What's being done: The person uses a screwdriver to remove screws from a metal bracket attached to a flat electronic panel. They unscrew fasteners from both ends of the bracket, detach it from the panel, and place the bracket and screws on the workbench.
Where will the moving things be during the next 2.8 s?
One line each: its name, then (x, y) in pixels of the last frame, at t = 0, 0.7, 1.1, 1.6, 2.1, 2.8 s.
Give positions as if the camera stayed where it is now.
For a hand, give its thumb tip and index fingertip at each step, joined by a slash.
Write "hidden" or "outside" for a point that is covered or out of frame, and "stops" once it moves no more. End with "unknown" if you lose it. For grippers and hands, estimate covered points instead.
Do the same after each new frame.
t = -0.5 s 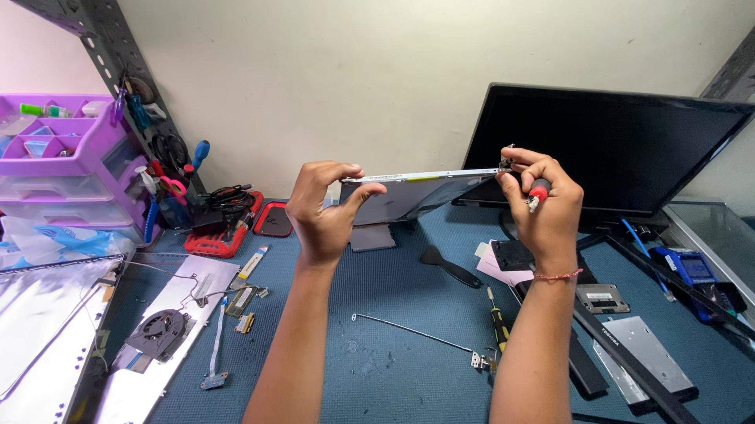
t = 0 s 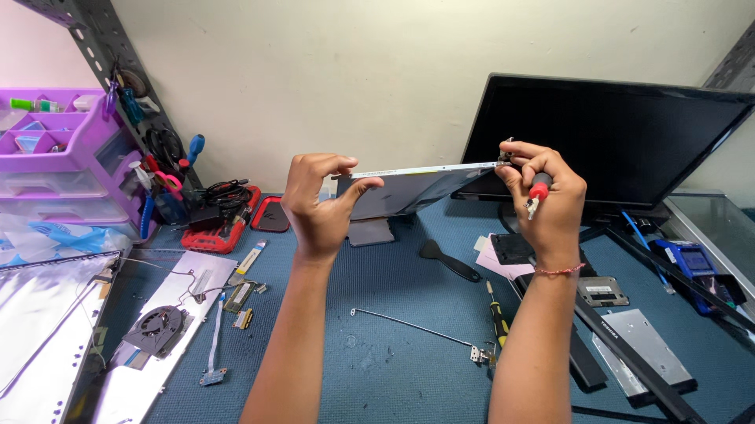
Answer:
flat laptop display panel: (410, 190) (414, 188) (410, 192) (414, 192) (418, 192) (426, 191)
long metal hinge bracket: (439, 168) (445, 166) (502, 141) (571, 286) (536, 272) (534, 273)
red and black screwdriver: (538, 191) (538, 196) (670, 246) (636, 284) (581, 280) (564, 274)
left hand: (383, 177)/(353, 162) (383, 177)/(355, 162) (375, 167)/(372, 168) (387, 170)/(381, 166) (397, 176)/(388, 162) (397, 177)/(390, 168)
right hand: (497, 162)/(525, 190) (501, 160)/(528, 194) (603, 176)/(633, 225) (606, 280)/(619, 297) (581, 292)/(594, 303) (561, 284)/(572, 290)

